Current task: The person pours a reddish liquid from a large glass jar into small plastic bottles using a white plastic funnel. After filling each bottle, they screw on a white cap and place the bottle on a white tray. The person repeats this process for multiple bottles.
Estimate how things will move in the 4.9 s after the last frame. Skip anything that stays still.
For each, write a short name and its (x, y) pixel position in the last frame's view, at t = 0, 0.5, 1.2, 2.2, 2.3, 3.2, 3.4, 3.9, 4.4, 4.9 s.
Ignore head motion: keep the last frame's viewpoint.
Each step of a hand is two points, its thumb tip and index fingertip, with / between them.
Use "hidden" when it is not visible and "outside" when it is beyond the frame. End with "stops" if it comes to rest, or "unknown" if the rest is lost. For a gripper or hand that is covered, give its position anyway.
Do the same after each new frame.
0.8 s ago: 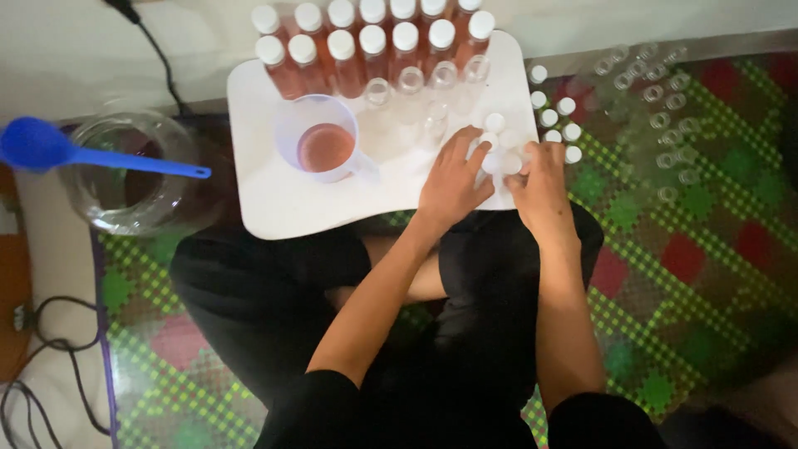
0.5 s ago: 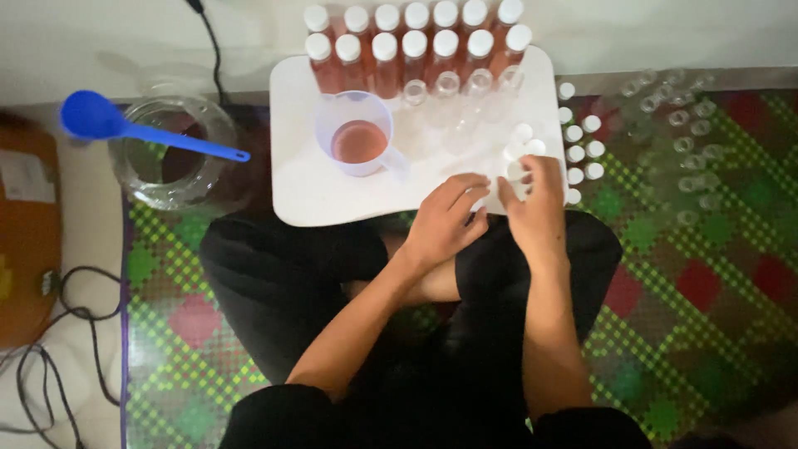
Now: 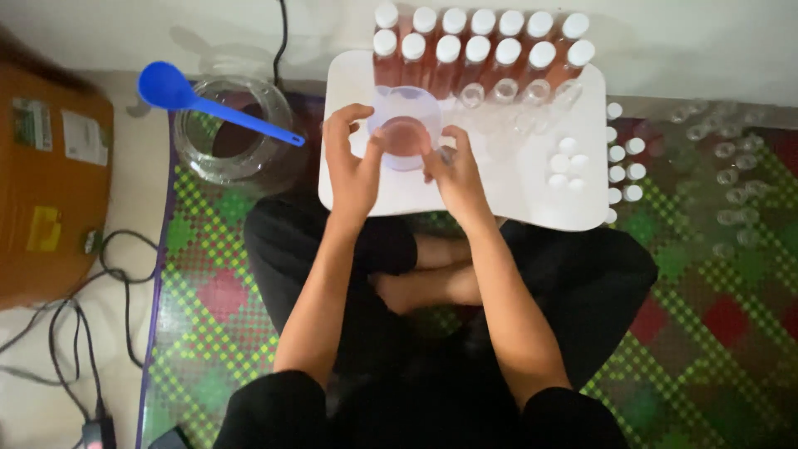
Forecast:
translucent plastic measuring jug: (404, 127) (500, 188) (521, 177) (524, 169) (525, 169) (524, 163) stops
small clear plastic bottle: (469, 107) (469, 107) (446, 162) (454, 174) stops
left hand: (378, 128)/(370, 110) (464, 130)/(450, 73) (464, 172)/(451, 142) (471, 185)/(463, 157) stops
right hand: (424, 147)/(439, 133) (537, 205)/(546, 199) (564, 187)/(576, 190) (558, 167)/(569, 164) (556, 164)/(567, 160) (550, 146)/(568, 148) stops

